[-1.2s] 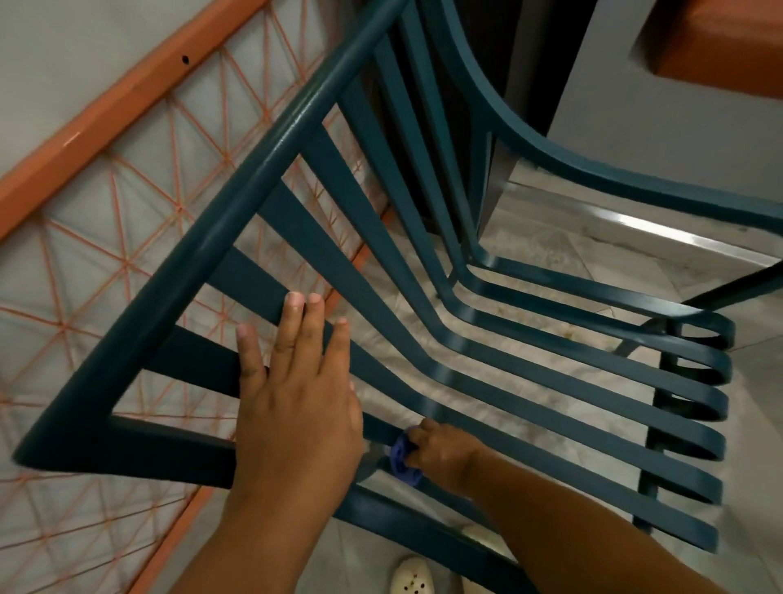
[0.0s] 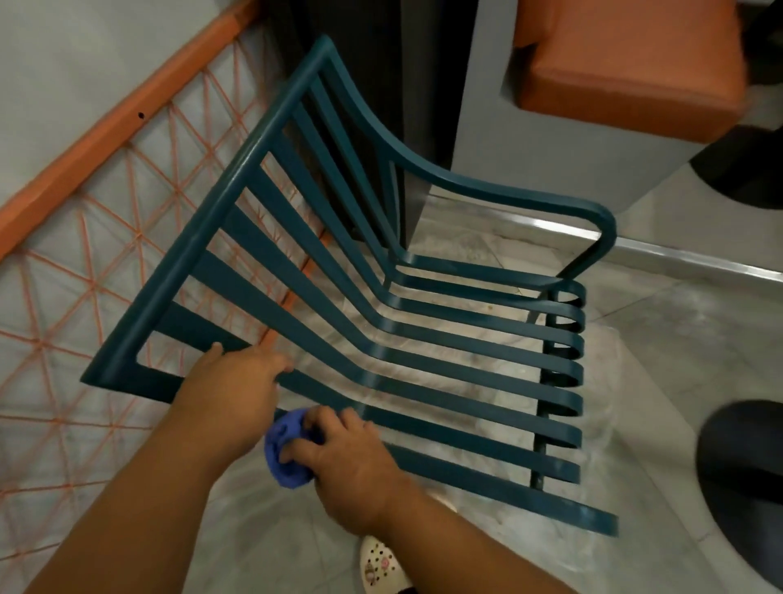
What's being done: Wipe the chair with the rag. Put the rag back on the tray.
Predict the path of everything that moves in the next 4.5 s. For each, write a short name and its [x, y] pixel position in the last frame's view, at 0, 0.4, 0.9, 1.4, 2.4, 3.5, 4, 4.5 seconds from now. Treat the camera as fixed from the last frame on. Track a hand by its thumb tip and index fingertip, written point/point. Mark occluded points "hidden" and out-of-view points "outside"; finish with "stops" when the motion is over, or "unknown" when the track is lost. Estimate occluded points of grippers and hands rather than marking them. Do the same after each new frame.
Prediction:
blue rag: [289, 447] [445, 461] [606, 497] [566, 487] [526, 380] hidden hidden outside
left hand: [270, 373]/[293, 354] [370, 403]/[383, 383] [426, 456]/[432, 425] [478, 438]/[488, 403] [499, 416]/[550, 351] unknown
right hand: [316, 473]/[280, 452] [455, 490]/[444, 449] [614, 521]/[611, 495] [584, 472]/[575, 454] [538, 361]/[544, 357] unknown

